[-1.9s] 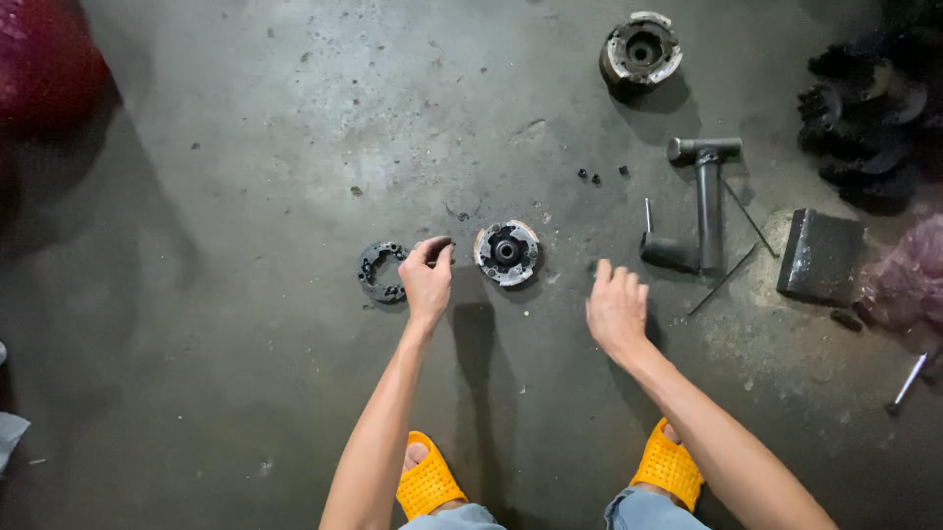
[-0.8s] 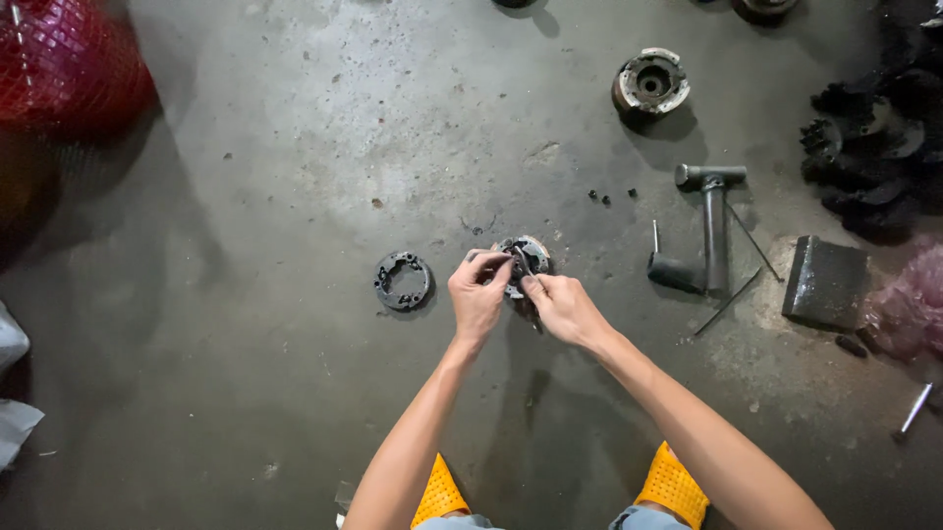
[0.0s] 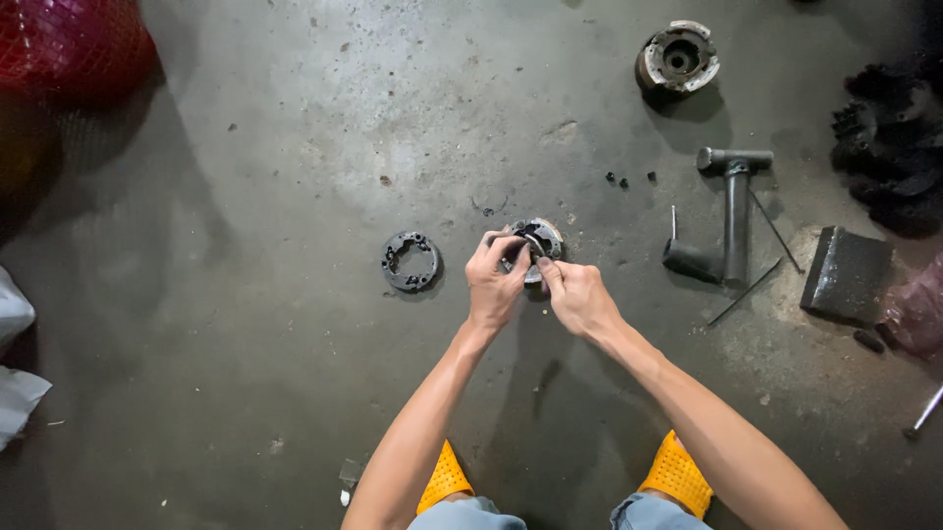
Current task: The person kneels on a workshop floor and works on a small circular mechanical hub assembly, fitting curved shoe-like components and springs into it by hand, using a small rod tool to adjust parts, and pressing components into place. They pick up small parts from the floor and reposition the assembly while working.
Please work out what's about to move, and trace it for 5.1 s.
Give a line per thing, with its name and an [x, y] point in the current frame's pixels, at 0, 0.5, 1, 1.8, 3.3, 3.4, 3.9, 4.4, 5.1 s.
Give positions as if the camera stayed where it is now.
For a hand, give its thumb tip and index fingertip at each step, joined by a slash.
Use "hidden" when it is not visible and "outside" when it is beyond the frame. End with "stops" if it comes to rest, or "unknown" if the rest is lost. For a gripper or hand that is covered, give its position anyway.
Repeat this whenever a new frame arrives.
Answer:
metal pliers: [541, 256] [552, 259] [560, 252] [581, 263] [554, 252] [556, 255] [553, 260] [547, 256] [563, 239]
left hand: [527, 247]/[520, 239] [519, 249]/[525, 249] [536, 261]/[538, 251] [519, 227]/[514, 229] [528, 255]/[525, 235] [529, 256]/[525, 237] [529, 259]/[526, 239] [527, 258]/[524, 237] [521, 253]/[519, 236]
right hand: [543, 260]/[549, 285] [550, 259]/[541, 265] [555, 262]/[552, 268] [573, 270]/[565, 266] [553, 242]/[555, 257] [557, 243]/[559, 259] [552, 244]/[551, 260] [545, 241]/[546, 258] [558, 222]/[556, 237]

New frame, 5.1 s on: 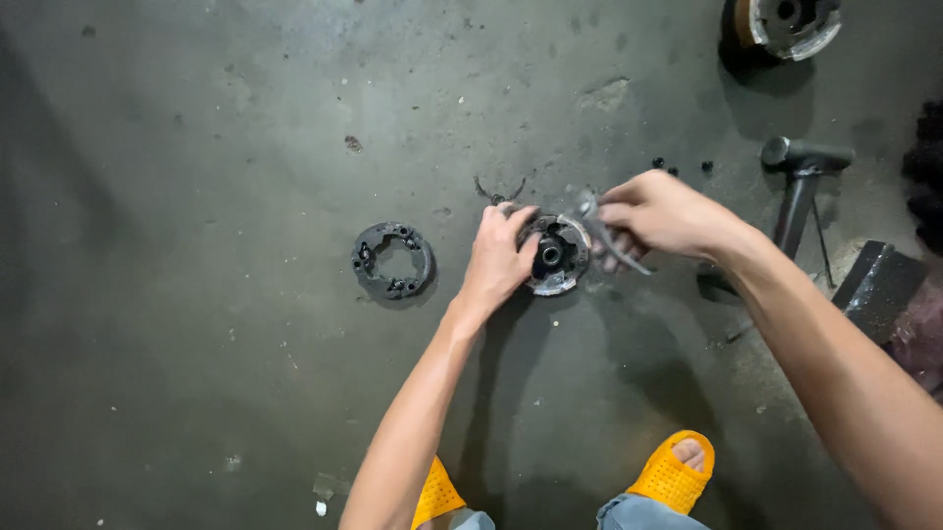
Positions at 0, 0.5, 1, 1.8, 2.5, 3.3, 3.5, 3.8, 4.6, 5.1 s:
round clutch hub assembly with shoes: [550, 255] [544, 233] [544, 233] [544, 233] [544, 233] [544, 233] [544, 233] [544, 233] [525, 229] [525, 226]
metal pliers: [603, 233] [635, 209] [645, 245] [549, 226] [565, 244] [568, 241] [592, 239] [588, 273] [555, 222] [556, 220]
small metal retaining clip: [497, 199] [497, 199] [506, 166] [563, 220] [585, 265] hidden hidden hidden hidden hidden
left hand: [535, 234]/[533, 209] [516, 250]/[511, 235] [490, 163]/[491, 144] [529, 204]/[527, 193] [558, 242]/[546, 235] [547, 262]/[547, 254] [503, 206]/[502, 197] [515, 189]/[504, 189] [521, 213]/[515, 192] [524, 216]/[521, 193]
right hand: [602, 212]/[589, 222] [630, 228]/[631, 218] [636, 254]/[637, 256] [551, 240]/[557, 264] [570, 255]/[570, 271] [566, 250]/[555, 261] [588, 250]/[571, 263] [596, 275]/[574, 282] [561, 203]/[555, 225] [559, 204]/[560, 228]

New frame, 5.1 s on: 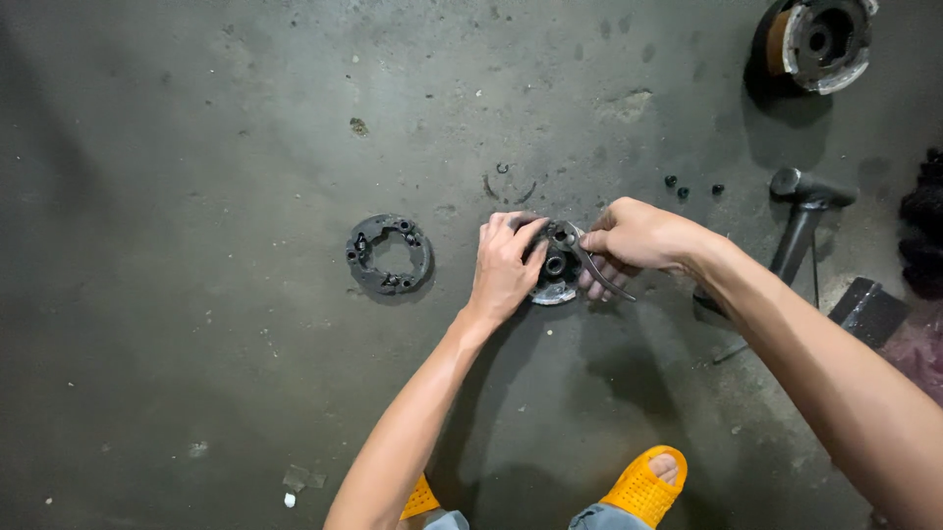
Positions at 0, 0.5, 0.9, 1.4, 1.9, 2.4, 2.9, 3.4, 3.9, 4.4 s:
round clutch hub assembly with shoes: [554, 264] [554, 269] [554, 267] [551, 263] [559, 259] [561, 258] [585, 261] stops
metal pliers: [581, 253] [583, 257] [581, 255] [581, 246] [597, 221] [557, 187] [716, 182] [610, 210] [595, 231] [584, 243]
small metal retaining clip: [502, 168] [502, 168] [502, 168] [502, 168] [502, 168] [502, 168] [502, 168] [525, 175] [548, 183] [574, 231]
left hand: [545, 245]/[545, 221] [547, 252]/[545, 228] [546, 250]/[544, 226] [545, 246]/[542, 221] [564, 273]/[533, 216] [562, 287]/[534, 216] [495, 166]/[484, 151] [503, 141]/[491, 129] [538, 197]/[541, 181] [573, 238]/[565, 229]
right hand: [586, 237]/[583, 261] [582, 237]/[586, 266] [581, 237]/[584, 263] [577, 233]/[590, 258] [587, 206]/[599, 236] [558, 198]/[559, 205] [688, 206]/[694, 194] [604, 227]/[592, 232] [609, 246]/[582, 246] [590, 263]/[573, 268]

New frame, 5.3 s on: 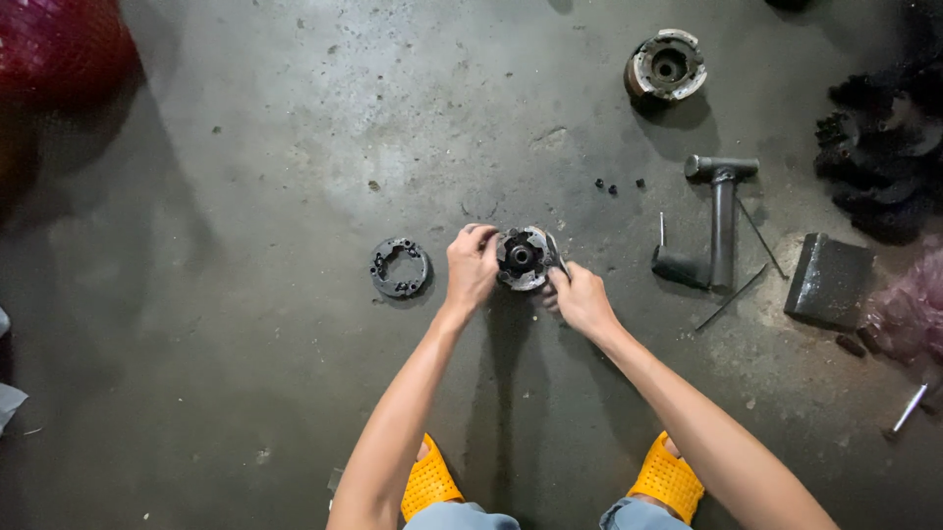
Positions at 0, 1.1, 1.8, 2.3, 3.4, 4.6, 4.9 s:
metal pliers: [556, 261] [560, 253] [567, 244] [558, 264] [567, 262] [537, 227] [579, 228]
left hand: [499, 235]/[497, 230] [492, 221]/[489, 219] [509, 229]/[506, 227] [510, 241]/[508, 227] [516, 248]/[511, 232] [535, 278]/[496, 228] [533, 280]/[505, 219]
right hand: [549, 267]/[549, 279] [557, 254]/[561, 257] [558, 236]/[560, 237] [540, 231]/[541, 247] [540, 231]/[544, 247] [534, 214]/[545, 223] [593, 233]/[599, 214]

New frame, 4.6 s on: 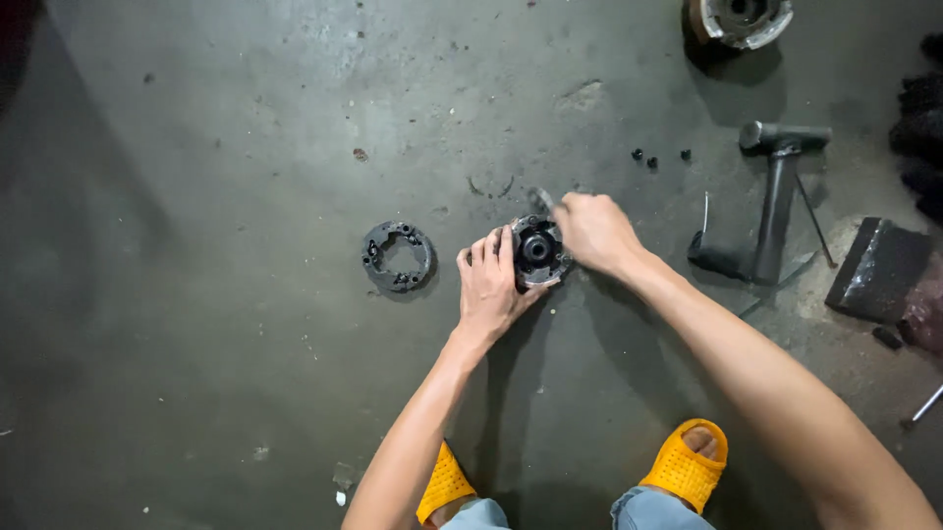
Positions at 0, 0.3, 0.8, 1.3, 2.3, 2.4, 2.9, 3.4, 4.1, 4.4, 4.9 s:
round clutch hub assembly with shoes: [536, 252] [541, 247] [525, 233] [525, 233] [525, 233] [525, 233] [525, 233] [528, 242] [551, 254] stops
metal pliers: [548, 206] [597, 213] [581, 210] stops
thin metal rod tool: [815, 222] [815, 222] [808, 208] [735, 229] [557, 264] [553, 266] [550, 268] [544, 268] [593, 282] [824, 222] [818, 245]
left hand: [551, 285]/[509, 226] [548, 287]/[522, 219] [530, 273]/[497, 224] [501, 281]/[493, 248] [493, 275]/[487, 253] [494, 274]/[487, 253] [489, 270]/[484, 252] [510, 259]/[511, 241] [522, 251]/[514, 242] [502, 241]/[493, 239] [482, 236]/[479, 232]
right hand: [555, 209]/[566, 217] [626, 239]/[634, 214] [808, 218]/[826, 209] [733, 222]/[731, 211] [568, 271]/[562, 260] [569, 270]/[565, 261] [560, 273]/[562, 267] [561, 274]/[557, 265] [603, 276]/[602, 267] [808, 235]/[806, 234] [583, 227]/[604, 209]

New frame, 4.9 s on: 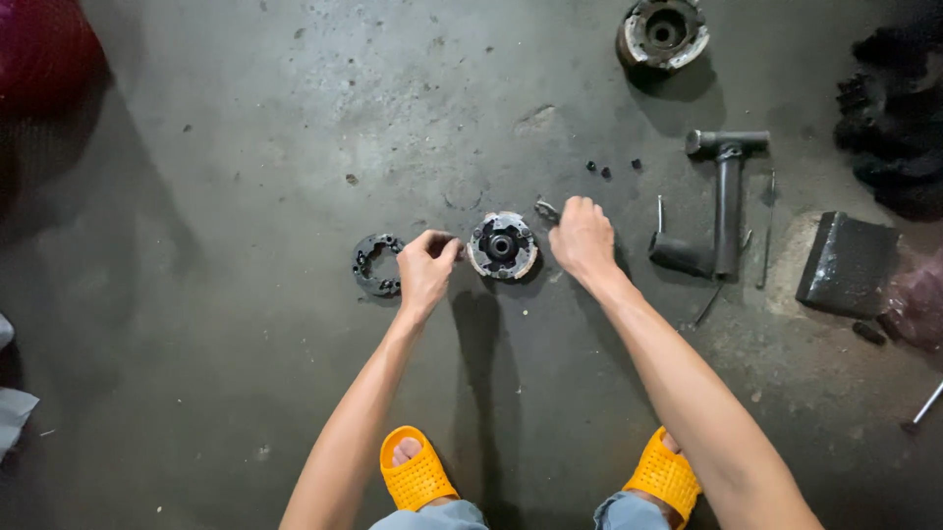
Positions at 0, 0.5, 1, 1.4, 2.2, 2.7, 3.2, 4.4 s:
metal pliers: [553, 215] [568, 226] [638, 247] [571, 254] [537, 252] [541, 254] [544, 254] [555, 210]
left hand: [456, 240]/[454, 238] [490, 292]/[485, 287] [493, 223]/[490, 222] [501, 228]/[496, 230] [507, 249]/[503, 230] [513, 254]/[509, 235] [513, 254]/[508, 236] [527, 281]/[492, 229]
right hand: [554, 229]/[572, 212] [568, 232]/[573, 227] [619, 261]/[609, 262] [570, 263]/[563, 253] [534, 235]/[538, 258] [537, 237]/[542, 255] [538, 238]/[545, 257] [556, 224]/[565, 229]

